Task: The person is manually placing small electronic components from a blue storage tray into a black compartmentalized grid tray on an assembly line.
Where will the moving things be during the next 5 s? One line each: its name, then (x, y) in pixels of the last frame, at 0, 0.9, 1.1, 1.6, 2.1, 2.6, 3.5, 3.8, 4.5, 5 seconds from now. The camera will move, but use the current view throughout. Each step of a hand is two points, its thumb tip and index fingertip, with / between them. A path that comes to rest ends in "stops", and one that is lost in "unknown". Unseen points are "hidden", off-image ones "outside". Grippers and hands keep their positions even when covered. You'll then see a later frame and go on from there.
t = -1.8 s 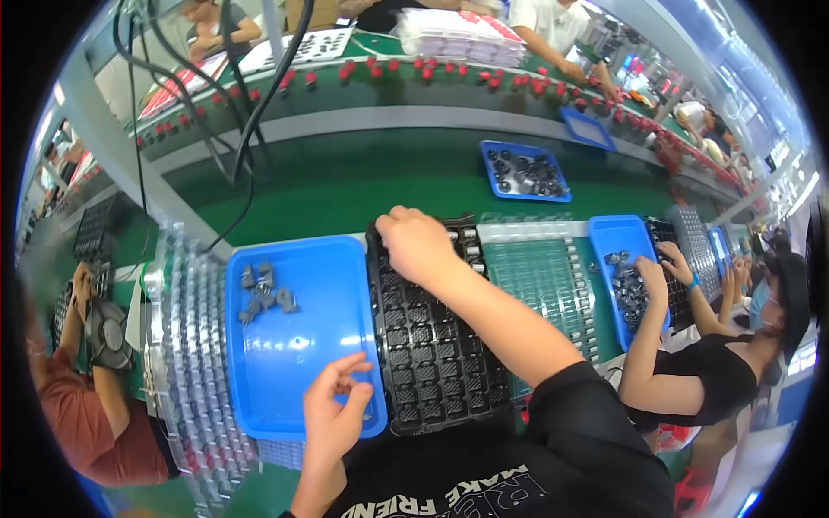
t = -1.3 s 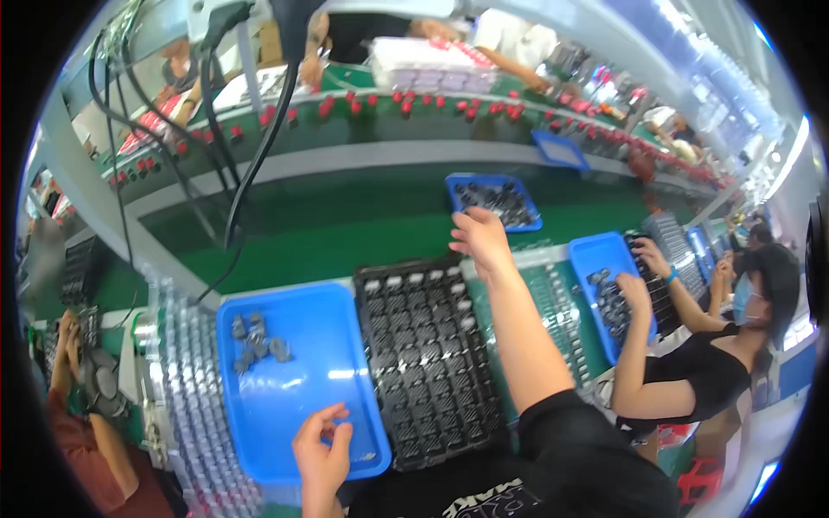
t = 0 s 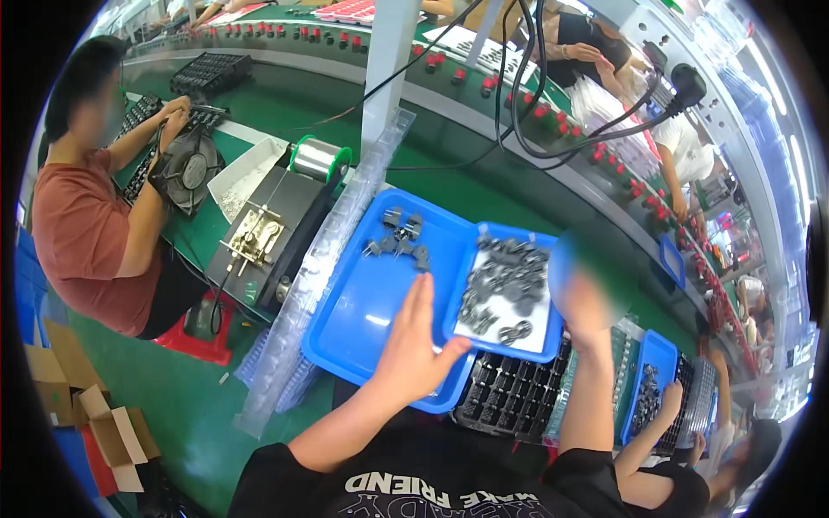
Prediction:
small blue tray: (508, 291) (568, 292) (597, 221) (579, 163) (606, 168) (604, 178) stops
batch of gray plug components: (505, 285) (428, 278) stops
gray plug component: hidden hidden hidden hidden hidden hidden hidden hidden (391, 307) (464, 358)
left hand: (464, 342)/(425, 281) (443, 353)/(449, 325) (439, 357)/(439, 328) (438, 365)/(440, 331) (443, 363)/(447, 337) (439, 369)/(425, 354) (413, 326)/(409, 315) (432, 335)/(432, 322) (409, 308)/(413, 302) (465, 370)/(476, 344)
right hand: (558, 297)/(559, 267) (618, 294)/(625, 263) (624, 242)/(622, 237) (580, 175)/(579, 175) (593, 187)/(603, 170) (585, 206)/(588, 190) (619, 422)/(619, 415) (620, 332)/(632, 330) (624, 321)/(624, 320) (604, 348)/(604, 335)

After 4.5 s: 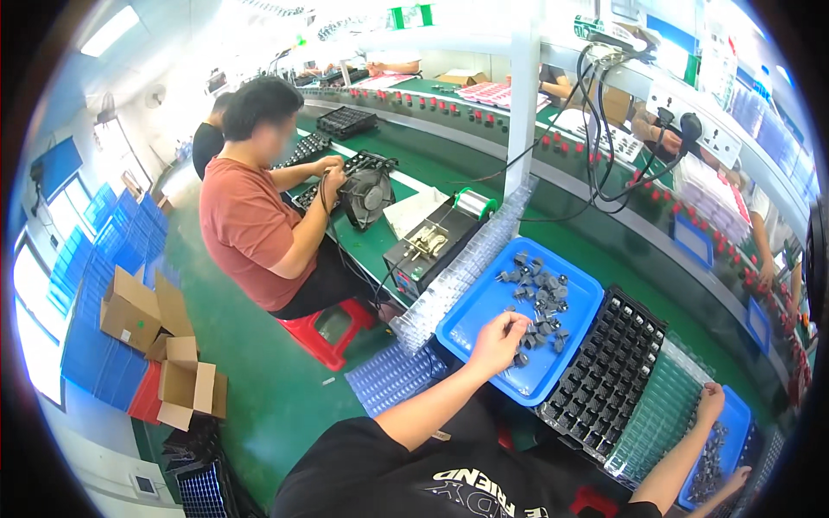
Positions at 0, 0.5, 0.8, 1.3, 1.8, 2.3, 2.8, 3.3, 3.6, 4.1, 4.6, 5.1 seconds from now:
gray plug component: (510, 326) (568, 352) (603, 351) (613, 353) (605, 366) (644, 357) stops
gray plug component: hidden hidden hidden hidden hidden hidden (483, 347) (477, 344) (472, 338) (474, 335) (494, 347) (525, 384)
small silver metal insert: hidden (673, 376) (603, 397) (592, 376) (592, 395) hidden hidden hidden hidden hidden hidden hidden
left hand: (524, 325)/(528, 323) (556, 362)/(569, 348) (575, 369)/(588, 354) (581, 378)/(592, 365) (581, 403)/(595, 385) (494, 371)/(500, 350) (480, 354)/(491, 335) (470, 342)/(481, 335) (464, 335)/(477, 329) (467, 320)/(480, 323) (491, 348)/(500, 338) (515, 386)/(537, 385)
right hand: (707, 388)/(708, 388) (675, 381)/(677, 371) (596, 402)/(610, 386) (583, 386)/(601, 369) (586, 403)/(599, 395) (643, 381)/(646, 377) (651, 392)/(653, 388) (653, 425)/(660, 411) (659, 450)/(664, 440) (652, 435)/(655, 429) (653, 464)/(662, 458) (676, 472)/(688, 471)

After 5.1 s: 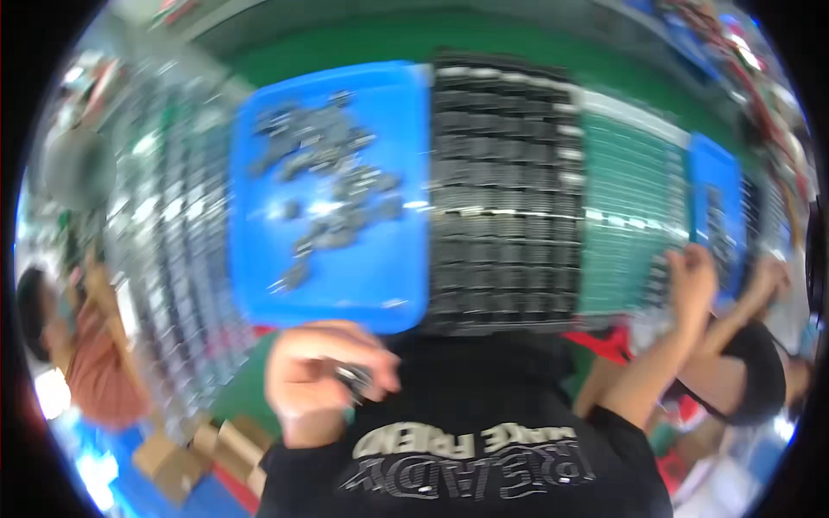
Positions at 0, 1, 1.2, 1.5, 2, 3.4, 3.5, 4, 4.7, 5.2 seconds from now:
gray plug component: (352, 378) (361, 436) (351, 399) (364, 306) (432, 297) (473, 345) (480, 346) (480, 360) (501, 390) (498, 388)
small silver metal insert: hidden hidden hidden hidden (506, 306) (498, 327) (504, 328) (493, 344) (507, 356) (491, 356)
left hand: (338, 402)/(378, 354) (349, 469)/(410, 424) (339, 441)/(390, 382) (362, 331)/(373, 281) (404, 283)/(435, 256) (475, 283)/(495, 313) (480, 284)/(500, 315) (468, 295)/(492, 328) (483, 322)/(499, 341) (478, 373)/(476, 334)
right hand: (675, 259)/(688, 253) (681, 245)/(682, 244) (679, 253)/(678, 248) (680, 245)/(680, 238) (503, 312)/(510, 292) (485, 352)/(496, 312) (488, 347)/(498, 312) (482, 362)/(494, 323) (499, 374)/(513, 352) (506, 365)/(516, 357)

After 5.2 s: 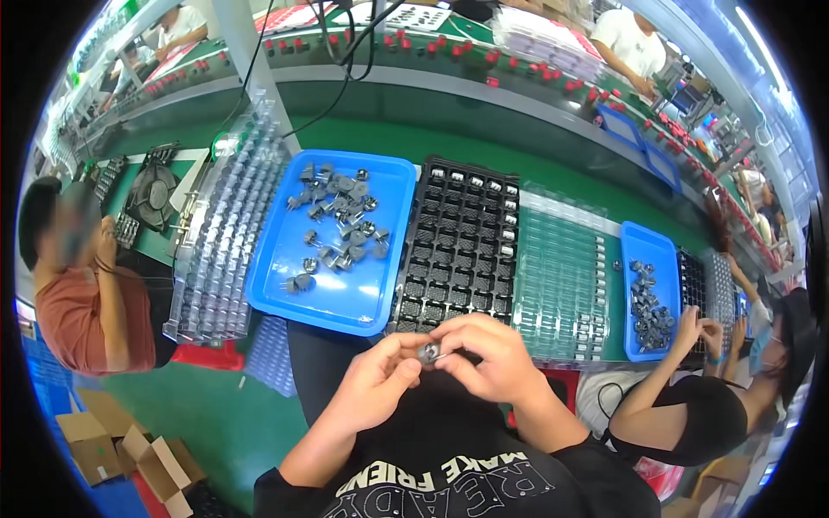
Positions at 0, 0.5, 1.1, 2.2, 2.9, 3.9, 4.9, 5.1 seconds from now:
gray plug component: (429, 352) (512, 270) stops
gray plug component: hidden hidden hidden (336, 262) (447, 272) (511, 295) (507, 286) (507, 286)
small silver metal insert: hidden hidden hidden (582, 363) (486, 281) hidden hidden hidden
right hand: (441, 360)/(448, 351) (519, 279)/(524, 275) (560, 326)/(570, 313) (584, 369)/(587, 361) (483, 297)/(494, 276) (513, 306)/(516, 303) (587, 352)/(593, 352) (591, 355)/(590, 352)

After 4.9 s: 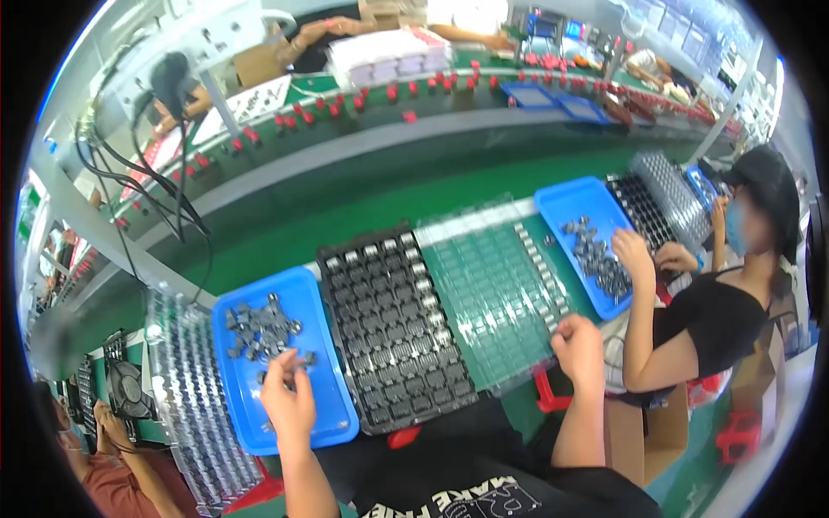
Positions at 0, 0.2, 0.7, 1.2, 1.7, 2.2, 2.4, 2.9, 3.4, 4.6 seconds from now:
gray plug component: (308, 359) (307, 363) (314, 382) (361, 397) (356, 404) (372, 406) (400, 387) (427, 368) (449, 352) (449, 352)
gray plug component: hidden hidden hidden hidden hidden hidden hidden hidden (293, 378) (314, 385)
small silver metal insert: hidden hidden (548, 338) (395, 390) (368, 403) (379, 404) hidden hidden hidden hidden
left hand: (293, 369)/(292, 357) (298, 375)/(300, 360) (306, 385)/(311, 363) (350, 402)/(362, 375) (349, 411)/(359, 379) (378, 416)/(372, 391) (345, 411)/(332, 382) (293, 386)/(289, 377) (286, 385)/(282, 383) (307, 389)/(311, 369)
right hand: (559, 337)/(564, 333) (564, 336)/(561, 335) (549, 343)/(550, 338) (399, 400)/(392, 384) (369, 415)/(363, 391) (388, 412)/(389, 403) (424, 382)/(425, 378) (456, 356)/(454, 351) (537, 315)/(545, 310) (545, 312)/(544, 305)

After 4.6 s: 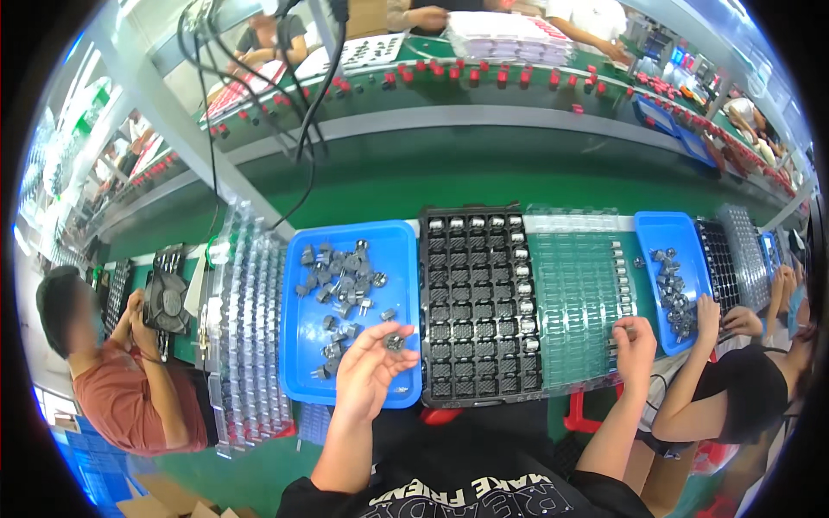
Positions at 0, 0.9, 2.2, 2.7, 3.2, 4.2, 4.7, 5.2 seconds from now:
gray plug component: (394, 342) (446, 367) (533, 360) stops
gray plug component: hidden hidden hidden (340, 340) (367, 340) (379, 357) (405, 363) (437, 374)
small silver metal insert: (617, 330) (447, 369) hidden hidden hidden hidden hidden hidden
small silver metal insert: hidden hidden hidden hidden hidden (618, 342) (625, 326) (452, 372)
left hand: (382, 344)/(391, 324) (426, 374)/(441, 344) (351, 359)/(353, 339) (344, 349)/(347, 331) (348, 335)/(367, 322) (371, 352)/(380, 348) (408, 370)/(415, 335) (428, 383)/(438, 349)
right hand: (619, 331)/(620, 324) (440, 387)/(448, 361) (564, 357)/(570, 347) (619, 341)/(623, 339) (632, 343)/(630, 338) (622, 342)/(622, 339) (623, 335)/(624, 327) (457, 381)/(461, 362)

